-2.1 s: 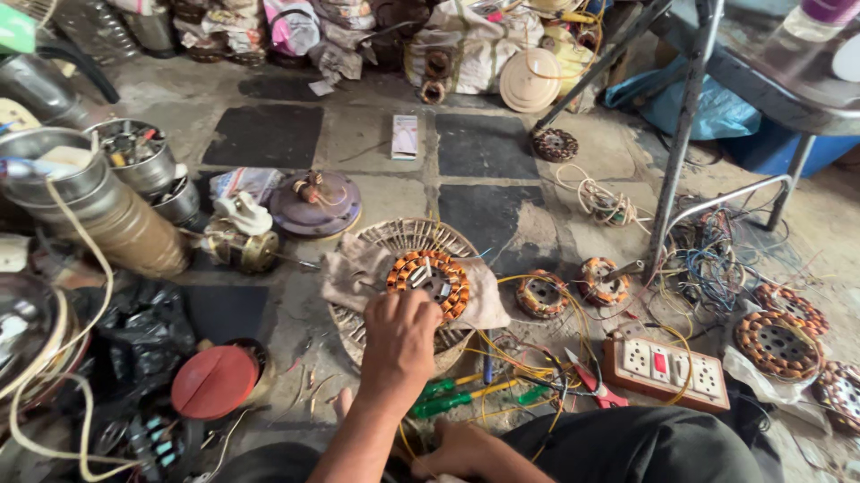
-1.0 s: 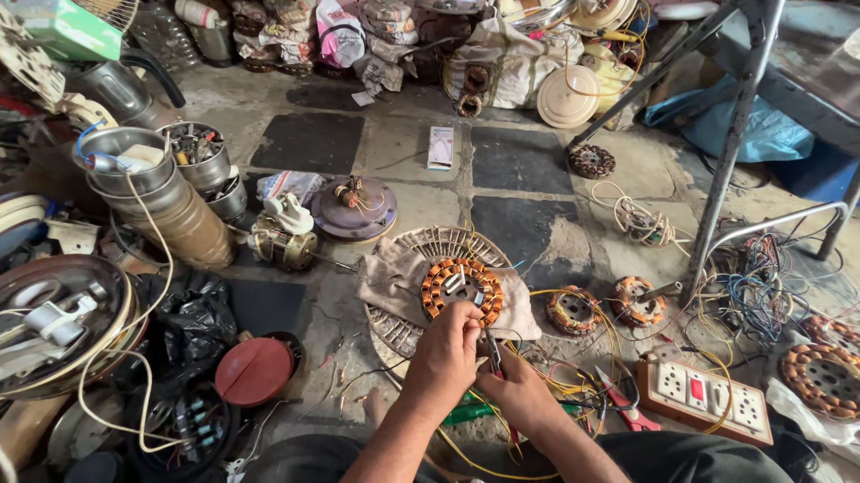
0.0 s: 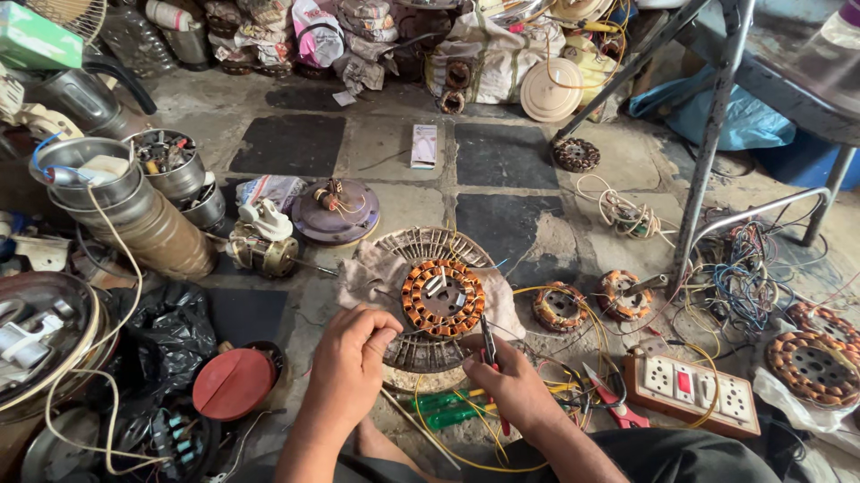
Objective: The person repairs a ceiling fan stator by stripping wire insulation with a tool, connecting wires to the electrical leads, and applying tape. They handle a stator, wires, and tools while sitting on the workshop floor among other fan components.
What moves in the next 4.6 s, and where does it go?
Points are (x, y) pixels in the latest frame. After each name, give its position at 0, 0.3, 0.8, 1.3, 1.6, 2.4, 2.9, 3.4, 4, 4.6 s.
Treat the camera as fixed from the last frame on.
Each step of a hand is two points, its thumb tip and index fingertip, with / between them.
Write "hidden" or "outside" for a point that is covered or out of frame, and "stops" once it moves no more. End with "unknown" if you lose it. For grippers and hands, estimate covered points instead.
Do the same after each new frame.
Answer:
red-handled wire stripper: (490, 352) (500, 349) (500, 360) (508, 383) (502, 378) (507, 370) (511, 373) (520, 387) (525, 421) (525, 421)
thin lead wire: (400, 330) (381, 321) (431, 338) (474, 354) (480, 349) (483, 349) (490, 350) (416, 310) (417, 318) (489, 307)
left hand: (392, 328)/(390, 326) (370, 320)/(369, 317) (460, 349)/(468, 318) (465, 358)/(463, 355) (466, 349)/(472, 348) (480, 354)/(483, 356) (496, 360)/(489, 356) (407, 318)/(415, 307) (409, 326)/(407, 315) (481, 301)/(478, 301)
right hand: (469, 365)/(464, 349) (476, 358)/(468, 346) (482, 369)/(480, 358) (490, 391)/(490, 383) (488, 390)/(502, 356) (500, 386)/(506, 360) (505, 390)/(507, 359) (503, 396)/(527, 360) (474, 310)/(463, 300) (497, 312)/(496, 315)

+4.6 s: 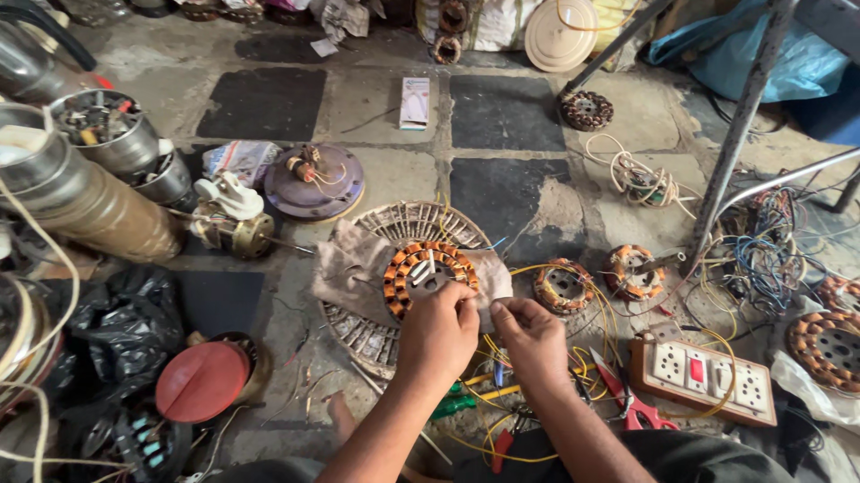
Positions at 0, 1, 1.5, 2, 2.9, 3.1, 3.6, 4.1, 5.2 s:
left hand: (475, 299)/(471, 297) (476, 306)/(473, 305) (474, 312)/(477, 301) stops
right hand: (495, 306)/(493, 308) (509, 299)/(509, 279) (499, 300)/(496, 313) (491, 308)/(494, 301) (499, 305)/(491, 314) (492, 313)/(499, 300) (498, 312)/(503, 297) (498, 311)/(505, 302) (502, 308)/(502, 310)

